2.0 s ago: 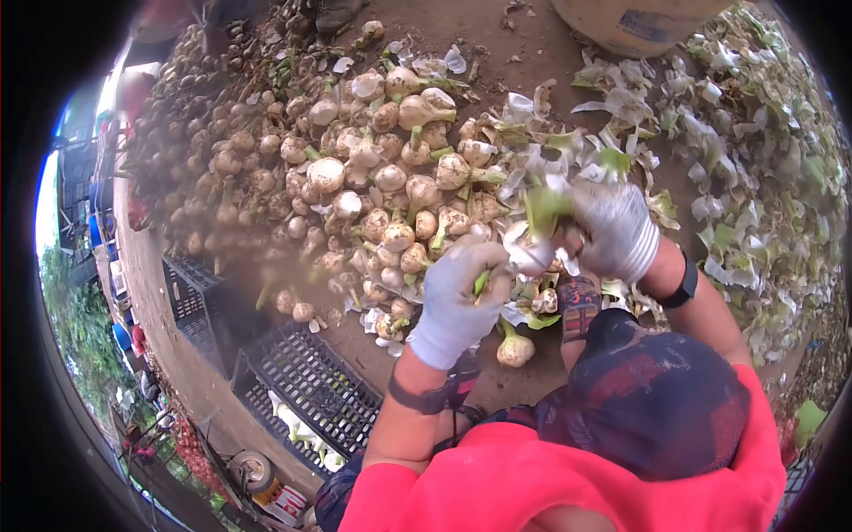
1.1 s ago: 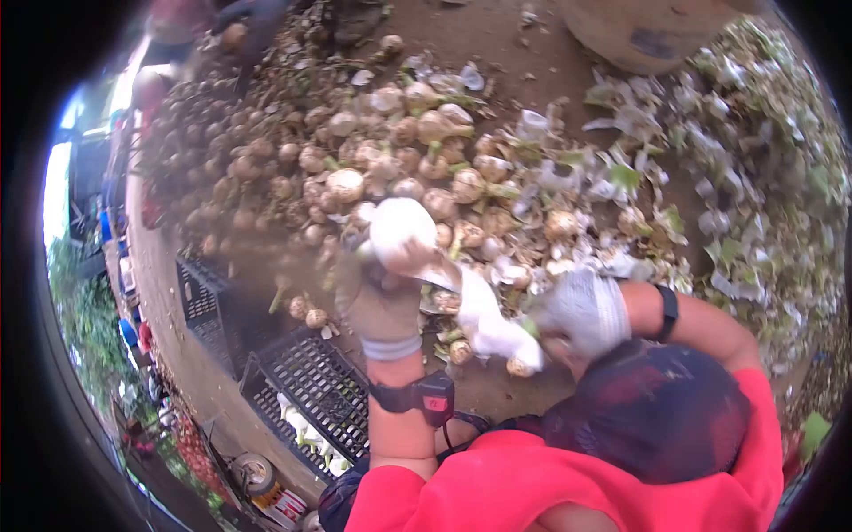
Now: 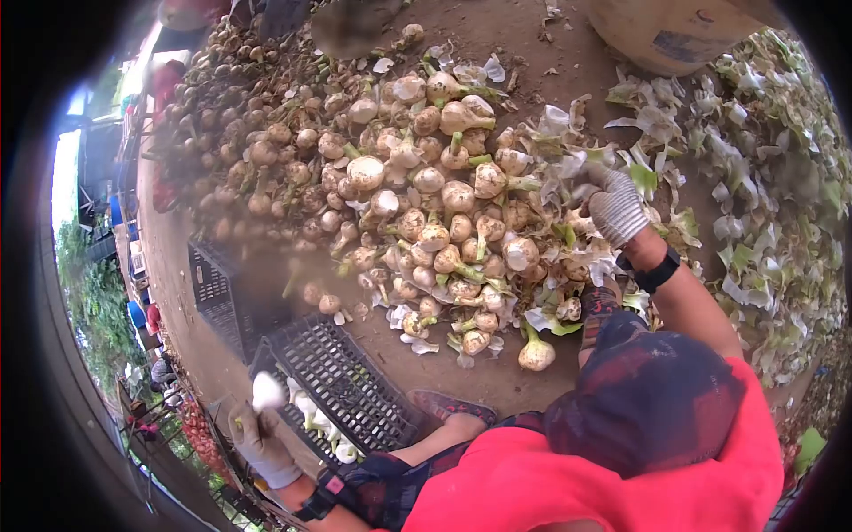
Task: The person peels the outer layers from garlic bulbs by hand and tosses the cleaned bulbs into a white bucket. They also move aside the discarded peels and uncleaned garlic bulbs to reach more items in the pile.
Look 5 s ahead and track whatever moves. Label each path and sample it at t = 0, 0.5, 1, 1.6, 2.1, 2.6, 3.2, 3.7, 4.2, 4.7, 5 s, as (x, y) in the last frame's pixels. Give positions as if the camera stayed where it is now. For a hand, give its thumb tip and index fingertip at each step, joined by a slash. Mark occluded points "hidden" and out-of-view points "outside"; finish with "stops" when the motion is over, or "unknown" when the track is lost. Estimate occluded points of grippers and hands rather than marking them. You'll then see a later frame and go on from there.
garlic bulb with green stem: hidden hidden (538, 249) (542, 257) (548, 255) (520, 259) (538, 243) (545, 254) (533, 277) (485, 280) (475, 286)
left hand: (254, 404)/(248, 390) (500, 202)/(497, 159) (537, 276)/(536, 219) (536, 272)/(533, 219) (524, 247)/(528, 225) (447, 244)/(485, 224) (517, 263)/(519, 236) (559, 245)/(560, 232) (514, 261)/(523, 216) (431, 235)/(450, 249) (425, 230)/(442, 258)
right hand: (577, 188)/(563, 180) (609, 201)/(595, 203) (556, 234)/(551, 245) (565, 248)/(551, 247) (594, 261)/(563, 242) (617, 305)/(601, 298) (550, 264)/(572, 233) (554, 257)/(559, 244) (556, 259)/(558, 249) (574, 274)/(572, 228) (552, 355)/(550, 348)

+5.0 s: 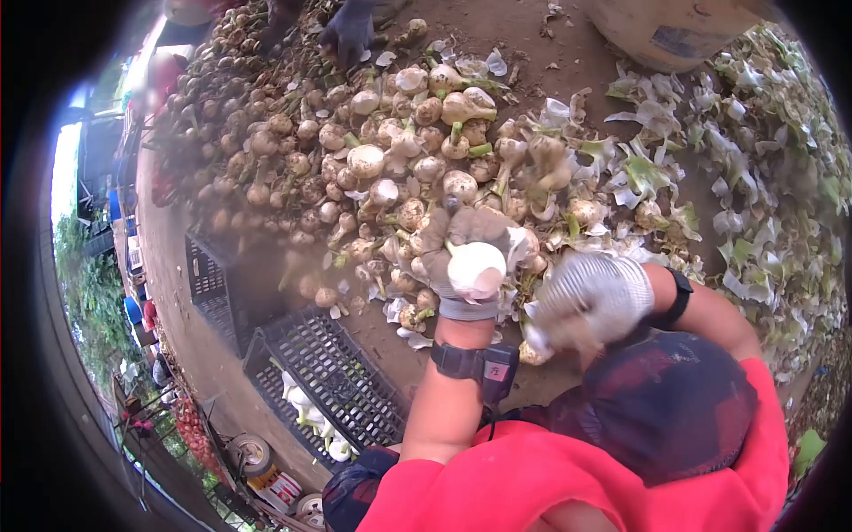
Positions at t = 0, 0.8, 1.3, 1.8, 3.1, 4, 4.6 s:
garlic bulb with green stem: (648, 214) (648, 214) (637, 210) (593, 209) (579, 228) (560, 240) (578, 230)
left hand: (425, 212)/(442, 240) (597, 327)/(592, 291) (609, 246)/(588, 196) (607, 236)/(599, 172) (595, 229)/(579, 180) (556, 229)/(568, 186) (544, 248)/(553, 218)
right hand: (557, 336)/(555, 330) (591, 302)/(588, 255) (654, 220)/(649, 195) (617, 182)/(599, 175) (604, 199)/(593, 199) (590, 240)/(584, 206) (611, 211)/(604, 218)

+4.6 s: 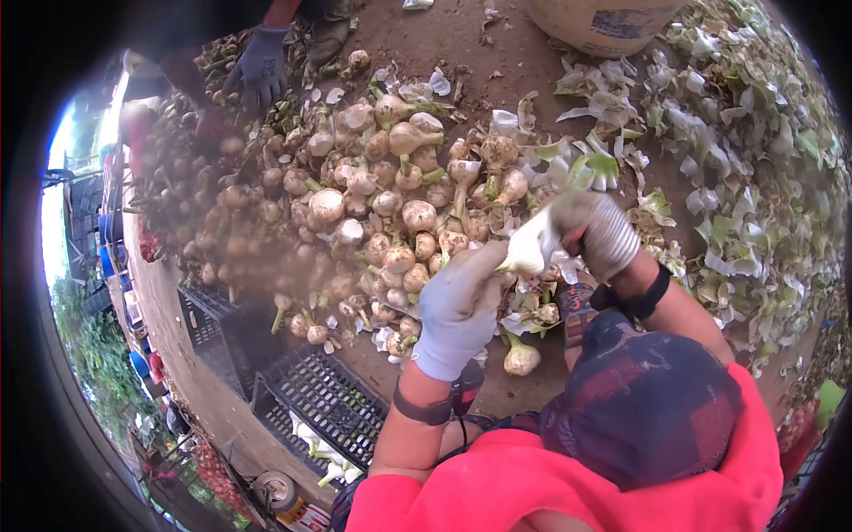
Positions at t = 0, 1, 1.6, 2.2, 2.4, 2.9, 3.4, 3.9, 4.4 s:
garlic bulb with green stem: (528, 249) (529, 219) hidden hidden hidden hidden hidden hidden hidden
garlic bulb with green stem: hidden hidden hidden (526, 251) (524, 255) (519, 220) (480, 273) (454, 292) (467, 287)
left hand: (492, 275)/(495, 246) (500, 267)/(506, 259) (513, 210)/(504, 201) (538, 268)/(519, 204) (528, 273)/(523, 205) (496, 250)/(497, 218) (442, 243)/(490, 225) (448, 272)/(460, 243) (427, 251)/(463, 257)
right hand: (563, 222)/(557, 230) (619, 157)/(617, 143) (549, 238)/(533, 215) (539, 228)/(537, 229) (541, 237)/(540, 235) (544, 263)/(522, 253) (641, 202)/(633, 174) (558, 295)/(560, 300) (497, 314)/(498, 297)

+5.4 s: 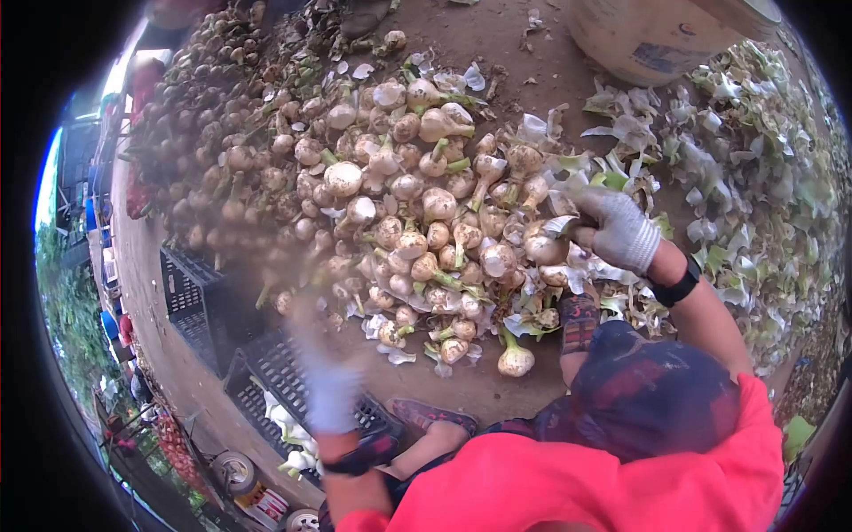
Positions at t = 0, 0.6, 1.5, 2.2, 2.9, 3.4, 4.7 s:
garlic bulb with green stem: (545, 243) (533, 258) (507, 228) (520, 241) (494, 271) (503, 262) (400, 260)
left hand: (372, 352)/(319, 305) (549, 276)/(521, 219) (520, 283)/(489, 211) (534, 247)/(515, 205) (489, 259)/(494, 216) (520, 259)/(509, 233) (364, 239)/(396, 221)
right hand: (576, 236)/(565, 212) (555, 232)/(550, 243) (539, 262)/(527, 264) (540, 257)/(550, 247) (562, 266)/(563, 249) (534, 278)/(537, 267) (610, 360)/(604, 362)

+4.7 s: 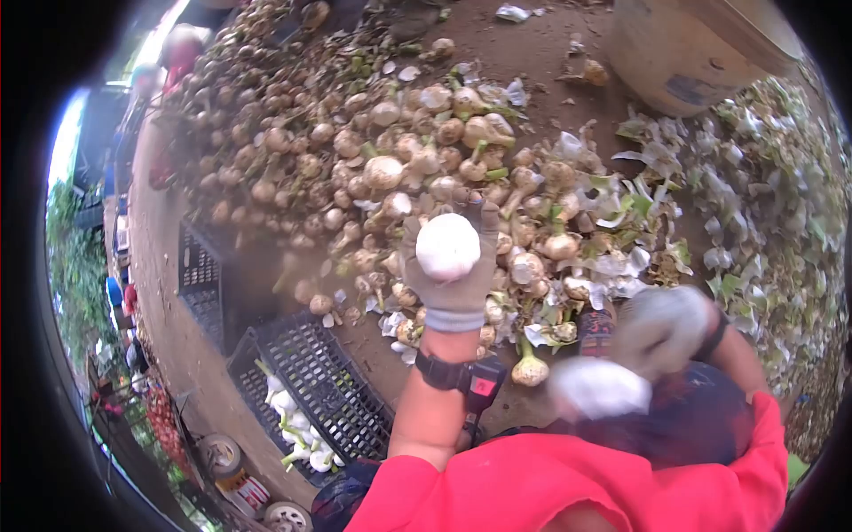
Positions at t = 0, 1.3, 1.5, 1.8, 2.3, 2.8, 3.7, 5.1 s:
small garlic bulb with stem: hidden (567, 240) (569, 210) (589, 228) (586, 248) (567, 241) (550, 258) hidden
left hand: (411, 225)/(446, 210) (540, 245)/(520, 222) (542, 244)/(522, 214) (595, 260)/(580, 206) (582, 272)/(584, 217) (559, 244)/(567, 222) (523, 218)/(559, 201) (580, 287)/(563, 225)
right hand: (636, 359)/(630, 361) (570, 226)/(556, 198) (588, 215)/(573, 194) (610, 212)/(589, 208) (599, 232)/(585, 229) (591, 254)/(590, 246) (686, 225)/(686, 202) (622, 240)/(619, 212)

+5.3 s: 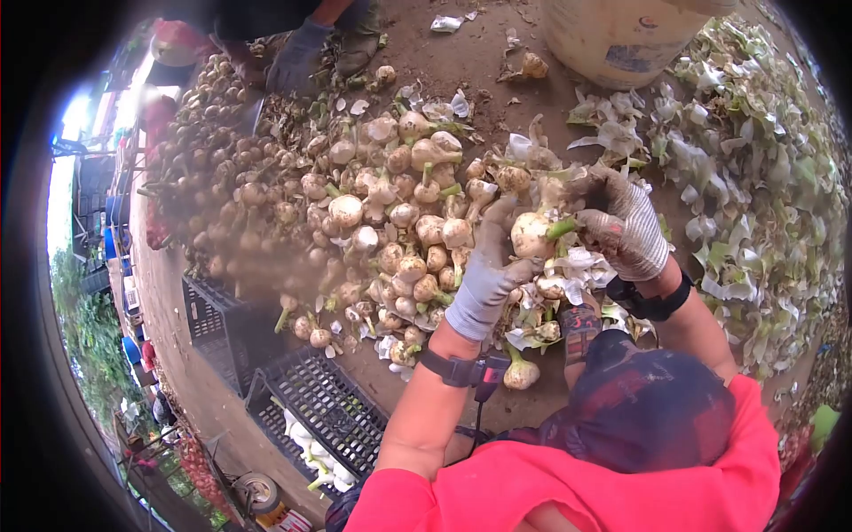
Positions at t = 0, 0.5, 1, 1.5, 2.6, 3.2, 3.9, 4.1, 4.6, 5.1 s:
garlic bulb with green stem: (532, 235) (525, 247) (520, 264) (490, 275) (493, 249) (298, 371) hidden hidden hidden hidden
garlic bulb with green stem: hidden hidden hidden hidden (538, 200) (543, 202) (548, 203) (549, 204) (528, 245) (510, 268)
left hand: (542, 263)/(519, 207) (545, 265)/(502, 218) (529, 285)/(513, 230) (505, 263)/(495, 249) (501, 279)/(508, 267) (286, 388)/(283, 388) (370, 351)/(363, 329) (509, 280)/(480, 223) (538, 270)/(521, 212) (502, 248)/(511, 225)
right hand: (577, 218)/(568, 190) (547, 226)/(542, 233) (545, 246)/(536, 252) (525, 288)/(521, 278) (529, 257)/(529, 242) (605, 264)/(593, 257) (551, 203)/(534, 178) (562, 211)/(555, 192) (542, 227)/(539, 226) (550, 259)/(537, 266)

